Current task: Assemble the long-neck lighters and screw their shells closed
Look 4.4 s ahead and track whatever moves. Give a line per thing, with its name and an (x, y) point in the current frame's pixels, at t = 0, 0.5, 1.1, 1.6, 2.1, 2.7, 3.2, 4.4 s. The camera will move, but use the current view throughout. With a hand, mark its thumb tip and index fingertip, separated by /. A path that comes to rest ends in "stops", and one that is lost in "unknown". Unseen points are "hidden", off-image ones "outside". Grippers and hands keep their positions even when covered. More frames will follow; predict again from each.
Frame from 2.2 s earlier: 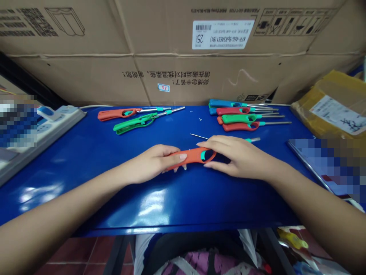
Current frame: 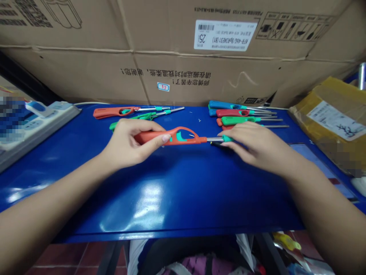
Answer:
orange long-neck lighter: (177, 137) (191, 154) (197, 157) (201, 166) (205, 168) (208, 168) (219, 168) (216, 167)
black and yellow screwdriver: (214, 144) (214, 144) (214, 144) (215, 134) (224, 127) (230, 120) (246, 123) (223, 143)
tiny silver screw: (199, 120) (199, 120) (199, 120) (199, 120) (199, 120) (204, 119) (194, 160) (184, 169)
left hand: (173, 140)/(168, 142) (184, 153)/(179, 160) (186, 160)/(191, 156) (174, 172)/(185, 160) (173, 174)/(182, 164) (181, 178)/(187, 166) (200, 184)/(201, 159) (197, 177)/(201, 160)
right hand: (223, 145)/(218, 141) (211, 162)/(208, 160) (209, 154)/(212, 155) (222, 141)/(224, 139) (224, 129)/(223, 125) (230, 124)/(232, 121) (262, 86)/(252, 109) (236, 117)/(229, 126)

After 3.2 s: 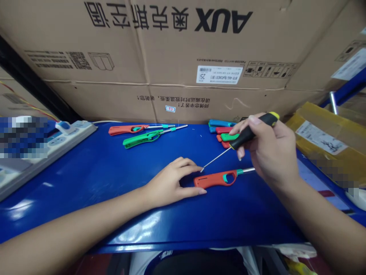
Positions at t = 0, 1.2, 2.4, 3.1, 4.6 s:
black and yellow screwdriver: (239, 142) (223, 157) (217, 166) (218, 166) (210, 164)
tiny silver screw: (202, 170) (193, 177) (194, 180) stops
left hand: (205, 194)/(205, 171) (203, 188)/(205, 172) (202, 193)/(206, 178) stops
right hand: (248, 117)/(243, 131) (232, 137)/(227, 143) (218, 155)/(219, 156) (220, 155)/(220, 155) (218, 164)/(216, 133)

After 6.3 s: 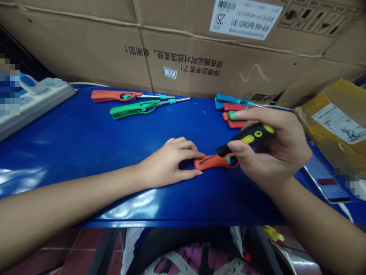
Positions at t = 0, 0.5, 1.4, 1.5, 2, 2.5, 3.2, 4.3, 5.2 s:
orange long-neck lighter: (221, 161) (221, 161) (220, 162) (221, 161) (220, 161) (222, 160) (223, 159) (226, 160) (226, 155)
black and yellow screwdriver: (233, 144) (228, 139) (230, 144) (228, 141) (223, 144) (221, 137) (219, 144) (221, 138) (229, 133)
right hand: (232, 140)/(237, 107) (239, 139)/(245, 86) (223, 146)/(234, 101) (235, 143)/(247, 85) (225, 148)/(230, 111) (230, 140)/(218, 101) (232, 140)/(209, 120) (227, 134)/(214, 116) (241, 128)/(239, 98)

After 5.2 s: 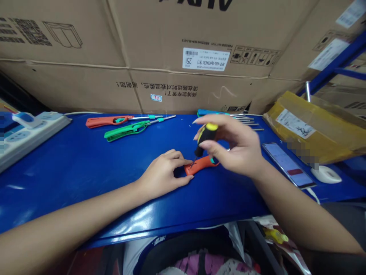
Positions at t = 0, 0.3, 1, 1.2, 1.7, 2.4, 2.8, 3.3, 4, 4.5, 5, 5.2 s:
orange long-neck lighter: (208, 161) (200, 159) (188, 133) (195, 103) (218, 110) (219, 113) stops
black and yellow screwdriver: (202, 144) (218, 114) (206, 148) (203, 149) (208, 154) (208, 154) (207, 151) (208, 139) (208, 146) stops
green lighter shell half: (127, 134) (127, 134) (127, 134) (127, 134) (127, 134) (127, 134) (129, 128) (129, 151) (185, 182) (190, 166) (192, 167) (193, 165)
green lighter shell half: (126, 131) (126, 131) (126, 131) (126, 131) (126, 131) (126, 131) (129, 125) (130, 147) (185, 179) (190, 163) stops
metal lighter neck with wires: (163, 119) (163, 119) (163, 119) (163, 119) (163, 119) (163, 119) (162, 118) (173, 137) (238, 183) hidden hidden hidden
teal lighter trigger: hidden hidden hidden hidden hidden hidden hidden (144, 147) (193, 183) hidden hidden hidden
left hand: (192, 176)/(193, 165) (182, 167)/(184, 154) (166, 139)/(170, 129) (178, 111)/(175, 111) (209, 114)/(206, 106) (195, 116)/(193, 109) (137, 131)/(135, 122) (138, 156)/(140, 147) (173, 187)/(180, 171) (181, 169)/(180, 162) (187, 173)/(185, 167) (187, 171)/(187, 169)
right hand: (205, 140)/(200, 121) (223, 117)/(241, 112) (213, 150)/(206, 147) (205, 147)/(205, 144) (219, 138)/(224, 142) (219, 137)/(225, 141) (210, 154)/(208, 153) (209, 141)/(205, 137) (207, 151)/(204, 147) (201, 169)/(201, 164) (202, 164)/(206, 163) (202, 163)/(207, 163)

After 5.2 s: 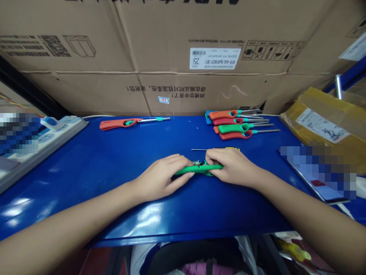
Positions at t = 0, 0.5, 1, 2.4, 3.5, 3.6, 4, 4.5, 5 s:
green lighter shell half: (196, 169) (198, 174) (201, 184) stops
clear lighter gas tank: hidden hidden (191, 165) (191, 163) (189, 160) (189, 160) (189, 159) (184, 155) (182, 148)
teal lighter trigger: hidden hidden (209, 168) (212, 155) hidden hidden hidden hidden (218, 155)
left hand: (193, 176)/(192, 174) (193, 179)/(195, 175) (193, 194)/(194, 183) (188, 166)/(188, 164) (186, 164)/(188, 160) (186, 164)/(188, 160) (186, 162)/(186, 158) (182, 157)/(181, 154) (189, 172)/(194, 162)
right hand: (209, 168)/(214, 168) (210, 171)/(199, 168) (212, 167)/(211, 164) (213, 153)/(213, 156) (204, 166)/(207, 167) (203, 166)/(207, 168) (203, 164)/(208, 166) (207, 168)/(200, 161) (224, 158)/(222, 156)

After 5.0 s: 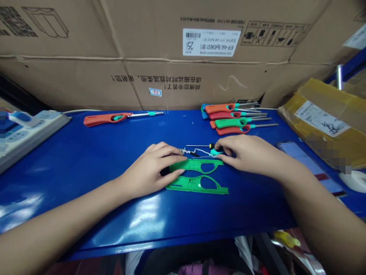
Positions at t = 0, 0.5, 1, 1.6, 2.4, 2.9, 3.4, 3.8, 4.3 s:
green lighter shell half: (193, 164) (195, 164) (194, 160) (190, 154) (185, 152) stops
green lighter shell half: (195, 184) (195, 184) (195, 184) (193, 183) (185, 171) (183, 170) stops
metal lighter neck with wires: (222, 157) (222, 157) (222, 155) (219, 155) (212, 155) (210, 163) (214, 168) (210, 163) (210, 162)
teal lighter trigger: (214, 153) (211, 146) (192, 153) stops
left hand: (183, 171)/(189, 160) (184, 186)/(194, 170) (185, 182)/(191, 166) (184, 181)/(184, 160) (182, 181)/(177, 170) (175, 177)/(174, 169) (174, 175)/(173, 167) (174, 174)/(172, 167) (177, 174)/(178, 162)
right hand: (220, 155)/(218, 153) (217, 150)/(220, 153) (221, 154)/(221, 151) (219, 157)/(219, 156) (215, 157)/(211, 158) (213, 164)/(212, 167) (215, 169)/(214, 171) (213, 164)/(212, 168) (214, 163)/(212, 168)

